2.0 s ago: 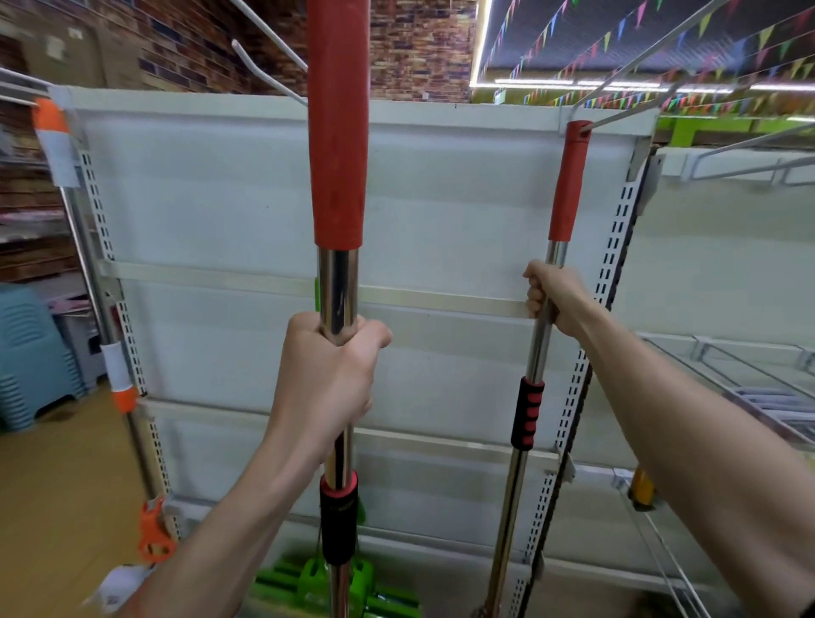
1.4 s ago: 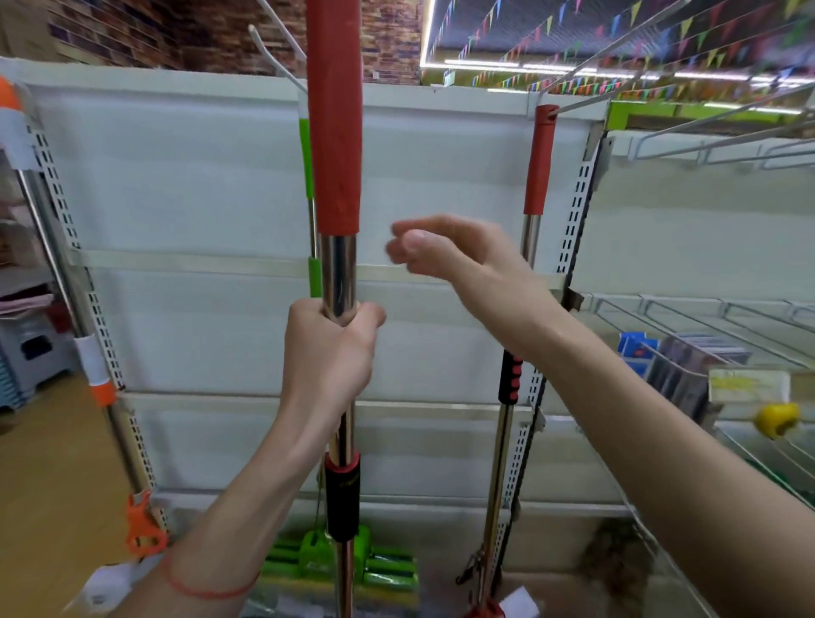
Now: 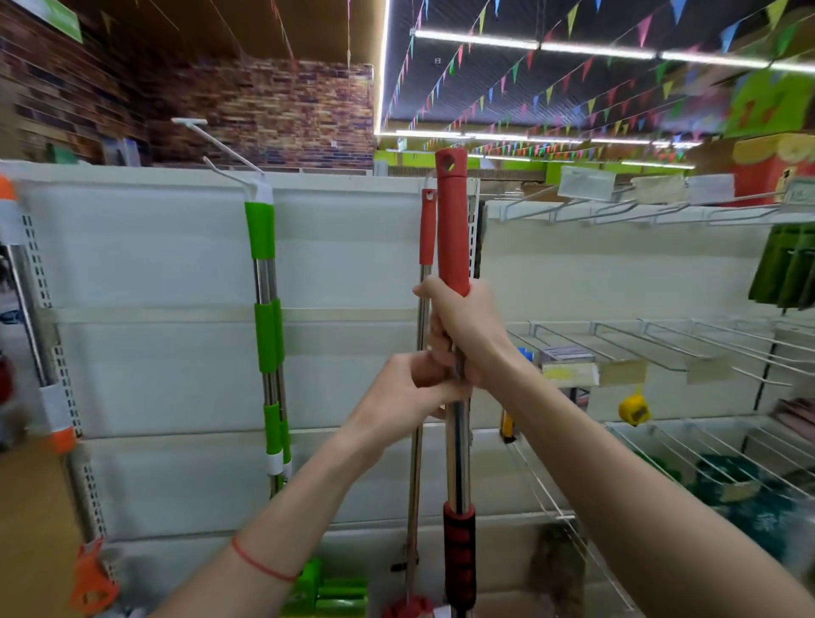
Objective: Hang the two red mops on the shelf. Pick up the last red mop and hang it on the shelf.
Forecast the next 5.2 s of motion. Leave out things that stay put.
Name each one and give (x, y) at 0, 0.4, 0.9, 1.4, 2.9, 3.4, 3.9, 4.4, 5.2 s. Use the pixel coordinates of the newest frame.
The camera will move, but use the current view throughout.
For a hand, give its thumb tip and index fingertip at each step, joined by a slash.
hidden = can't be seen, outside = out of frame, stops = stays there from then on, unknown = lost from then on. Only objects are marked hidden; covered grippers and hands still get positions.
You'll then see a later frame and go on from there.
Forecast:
red-handled steel mop: (460, 548) (466, 491) (446, 460) (439, 460) (435, 393) (432, 398) hidden hidden hidden
left hand: (463, 387)/(466, 386) (407, 347)/(414, 349) (374, 343)/(382, 347) (366, 341)/(373, 344) (360, 326)/(366, 329) (323, 338)/(329, 338) (5, 479)/(3, 476) outside unknown
right hand: (419, 292)/(442, 304) (443, 294)/(475, 297) (435, 291)/(464, 288) (432, 281)/(462, 278) (416, 270)/(437, 269) (425, 280)/(435, 284) (117, 465)/(128, 468) outside outside

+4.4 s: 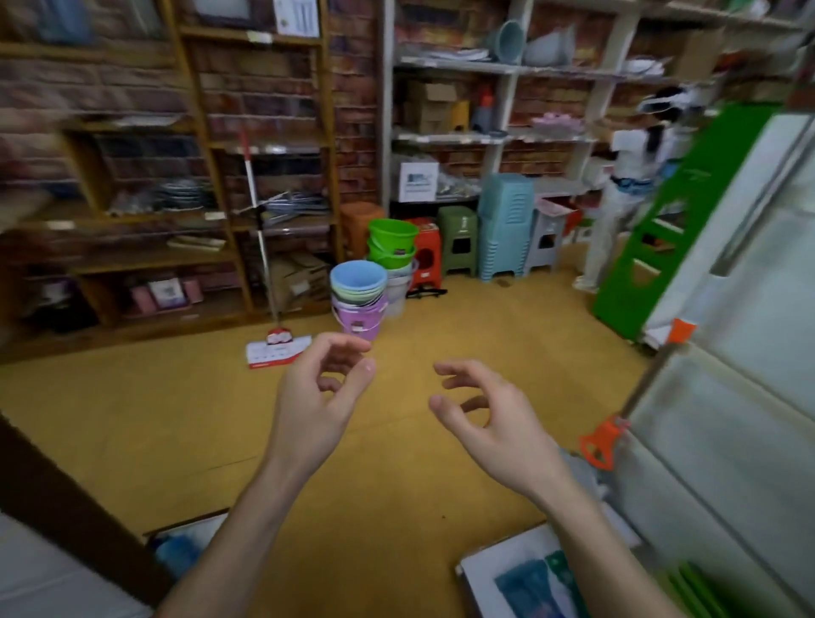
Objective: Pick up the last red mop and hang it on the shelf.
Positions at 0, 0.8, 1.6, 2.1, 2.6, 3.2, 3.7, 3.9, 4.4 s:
red-handled steel mop: (259, 223) (259, 223) (259, 223) (259, 223) (259, 223) (260, 222) (262, 217) (269, 202) (325, 201)
left hand: (373, 360)/(371, 348) (307, 251)/(305, 244) (246, 197)/(245, 193) (244, 175)/(243, 172) (227, 157)/(227, 159) (207, 169)/(207, 169) (218, 163)/(218, 161) (237, 154)/(238, 152) (315, 143)/(316, 142)
right hand: (433, 394)/(431, 366) (348, 246)/(346, 238) (280, 188)/(281, 188) (270, 167)/(270, 169) (248, 171)/(252, 173) (248, 186)/(250, 189) (249, 176)/(253, 180) (259, 157)/(265, 160) (323, 144)/(323, 145)

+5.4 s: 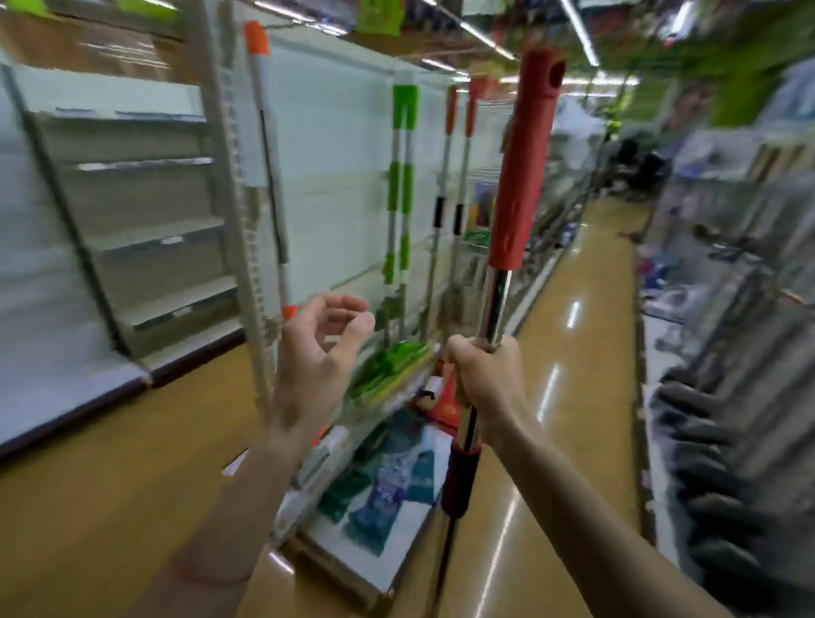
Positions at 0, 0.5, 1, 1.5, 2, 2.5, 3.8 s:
red-handled steel mop: (460, 479) (557, 381) (561, 308) (535, 266) (507, 250) (496, 231) (459, 227)
left hand: (365, 314)/(365, 311) (537, 248)/(536, 246) (541, 213)/(539, 212) (518, 189)/(516, 189) (504, 176)/(502, 176) (495, 165)/(492, 165) (478, 170)/(475, 170)
right hand: (450, 350)/(454, 360) (573, 283)/(577, 287) (567, 233)/(576, 233) (537, 202)/(543, 207) (506, 197)/(514, 200) (492, 177)/(505, 174) (458, 174)/(462, 173)

